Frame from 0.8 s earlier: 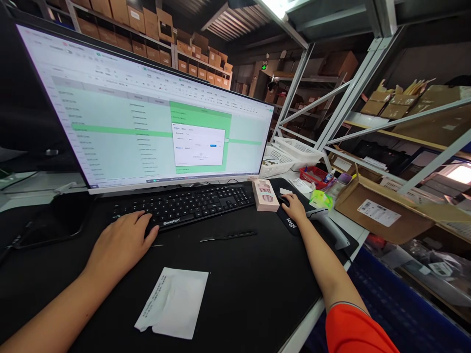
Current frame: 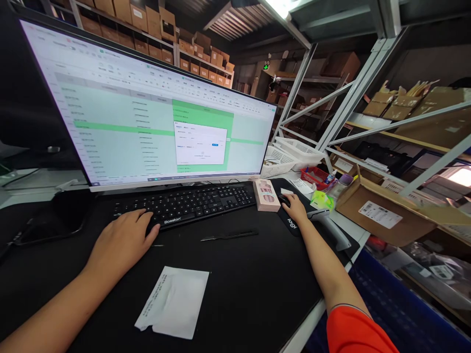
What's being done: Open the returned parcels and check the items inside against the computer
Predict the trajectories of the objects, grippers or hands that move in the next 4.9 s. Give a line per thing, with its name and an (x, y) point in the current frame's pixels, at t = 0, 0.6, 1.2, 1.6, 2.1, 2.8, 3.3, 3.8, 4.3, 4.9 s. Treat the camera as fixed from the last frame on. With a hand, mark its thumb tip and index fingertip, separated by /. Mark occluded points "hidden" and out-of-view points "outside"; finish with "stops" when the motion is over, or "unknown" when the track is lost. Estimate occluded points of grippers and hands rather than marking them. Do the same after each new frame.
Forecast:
right hand: (283, 204)/(282, 195) (216, 220)/(208, 209) (171, 219)/(168, 210) (163, 221)/(161, 209) (159, 218)/(163, 207) (190, 206)/(196, 199) (203, 198)/(205, 196) (201, 200)/(205, 193) (203, 196)/(209, 187) (200, 200)/(207, 195)

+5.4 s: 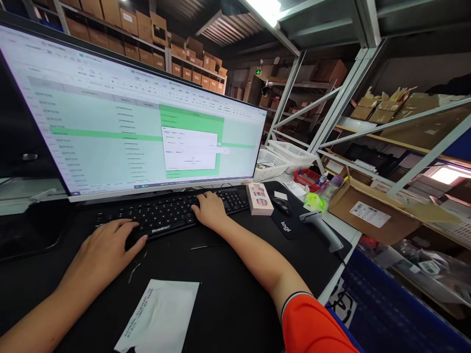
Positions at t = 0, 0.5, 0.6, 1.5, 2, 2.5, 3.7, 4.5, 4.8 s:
right hand: (192, 205)/(197, 199) (193, 205)/(198, 196) (192, 203)/(198, 194) (161, 230)/(160, 224) (158, 230)/(158, 216) (166, 220)/(163, 211) (164, 224)/(167, 204) (266, 192)/(264, 186) (276, 202)/(277, 194)

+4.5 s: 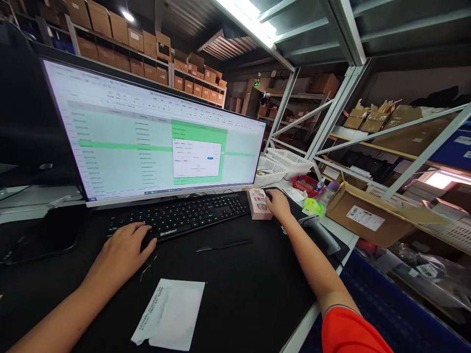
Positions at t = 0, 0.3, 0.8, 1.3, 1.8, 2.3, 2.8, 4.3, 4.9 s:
right hand: (266, 197)/(264, 192) (276, 207)/(277, 199) (277, 211)/(275, 204) stops

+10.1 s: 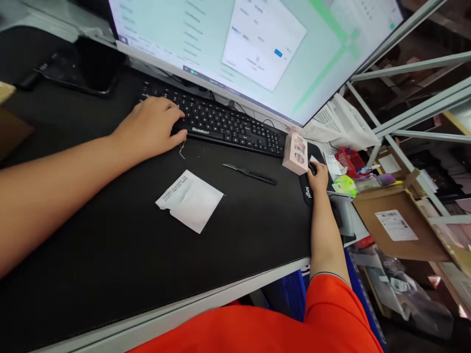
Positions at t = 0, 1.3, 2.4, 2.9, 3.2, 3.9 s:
left hand: (186, 122)/(179, 111) (182, 200)/(181, 202) (173, 196)/(165, 214) (175, 202)/(172, 215) (179, 201)/(173, 221) unknown
right hand: (307, 168)/(309, 162) (208, 208)/(209, 212) (202, 215)/(203, 216) (208, 210)/(208, 216) (208, 211)/(208, 217) (209, 212)/(211, 219)

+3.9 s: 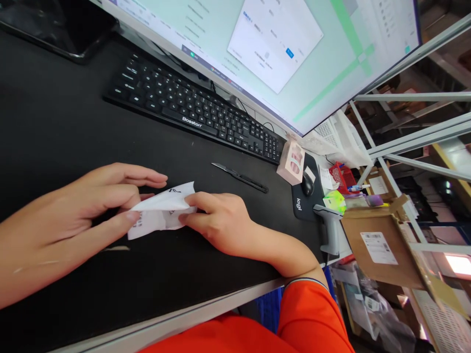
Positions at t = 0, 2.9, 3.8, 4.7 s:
small white paper pouch with printed text: (162, 210) (196, 197) stops
right hand: (185, 218)/(187, 225) (288, 142)/(286, 140) (298, 182)/(301, 173) (298, 182)/(300, 176)

